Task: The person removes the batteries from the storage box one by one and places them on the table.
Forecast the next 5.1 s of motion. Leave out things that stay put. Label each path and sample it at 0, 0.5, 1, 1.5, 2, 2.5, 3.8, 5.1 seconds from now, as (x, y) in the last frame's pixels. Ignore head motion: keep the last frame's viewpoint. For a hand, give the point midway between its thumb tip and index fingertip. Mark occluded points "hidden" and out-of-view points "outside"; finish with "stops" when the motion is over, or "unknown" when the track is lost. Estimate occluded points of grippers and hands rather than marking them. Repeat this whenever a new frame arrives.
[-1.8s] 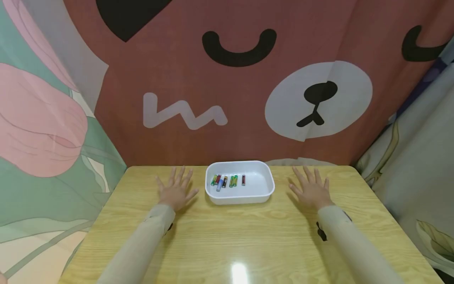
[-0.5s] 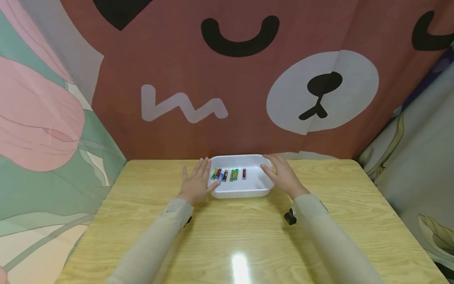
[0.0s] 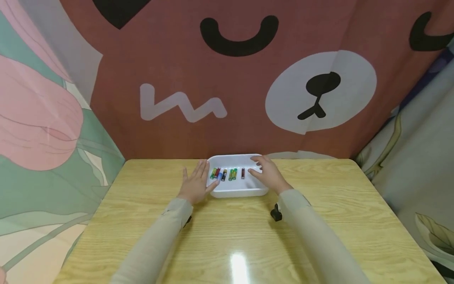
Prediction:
right hand: (252, 164) (247, 166) (245, 169) (245, 173) (246, 174) (246, 175) (245, 174) (244, 181)

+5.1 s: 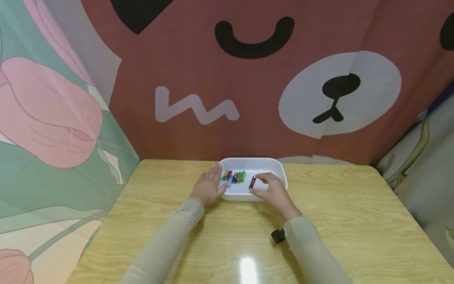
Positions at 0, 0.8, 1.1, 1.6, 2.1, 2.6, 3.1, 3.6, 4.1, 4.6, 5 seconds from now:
dark red battery: (253, 182) (245, 189) (240, 193) (230, 206) (226, 215) (226, 221) stops
right hand: (255, 184) (249, 191) (242, 196) (233, 208) (228, 217) (227, 222) stops

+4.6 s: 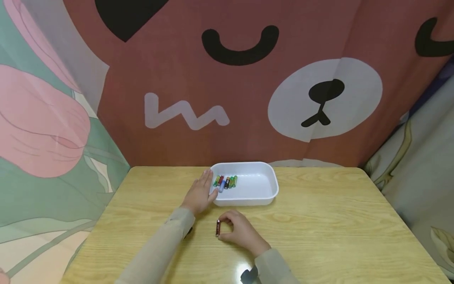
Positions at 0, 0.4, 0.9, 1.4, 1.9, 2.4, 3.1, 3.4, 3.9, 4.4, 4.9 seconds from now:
right hand: (220, 230) (219, 229) (217, 227) (216, 228) (217, 227) (219, 222) (233, 205) (239, 196) (240, 185) (237, 179) (236, 180)

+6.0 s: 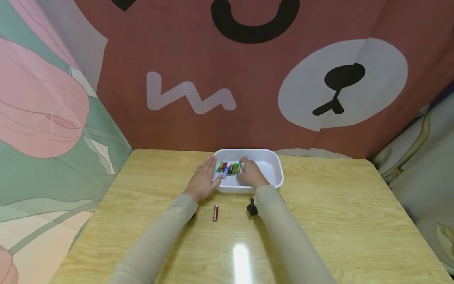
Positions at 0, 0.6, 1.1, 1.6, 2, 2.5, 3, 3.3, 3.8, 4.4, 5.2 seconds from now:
green and yellow battery: (238, 168) (238, 169) (239, 168) (239, 169) (240, 169) (238, 168) (240, 164) (240, 165) (240, 168) (238, 174) (236, 192)
right hand: (241, 168) (241, 167) (241, 169) (242, 169) (241, 171) (240, 170) (241, 167) (243, 166) (242, 170) (240, 176) (239, 193)

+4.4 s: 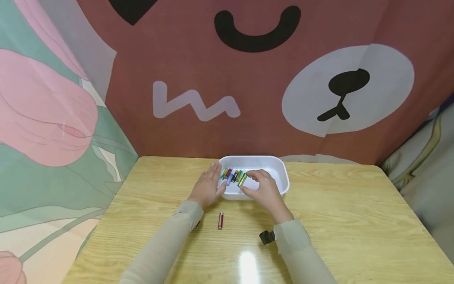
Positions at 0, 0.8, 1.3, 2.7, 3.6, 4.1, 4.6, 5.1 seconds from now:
green and yellow battery: (243, 180) (241, 198) (236, 207) (228, 219) stops
right hand: (245, 182) (244, 199) (239, 208) (230, 221) (229, 220) (229, 219) (245, 194) (253, 181)

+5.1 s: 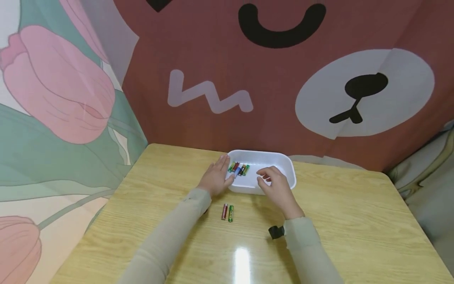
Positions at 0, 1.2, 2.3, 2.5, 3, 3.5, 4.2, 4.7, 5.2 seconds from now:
right hand: (260, 177) (255, 167) (250, 170) (250, 171) (249, 174) (249, 175) (249, 174) (248, 172) (251, 170)

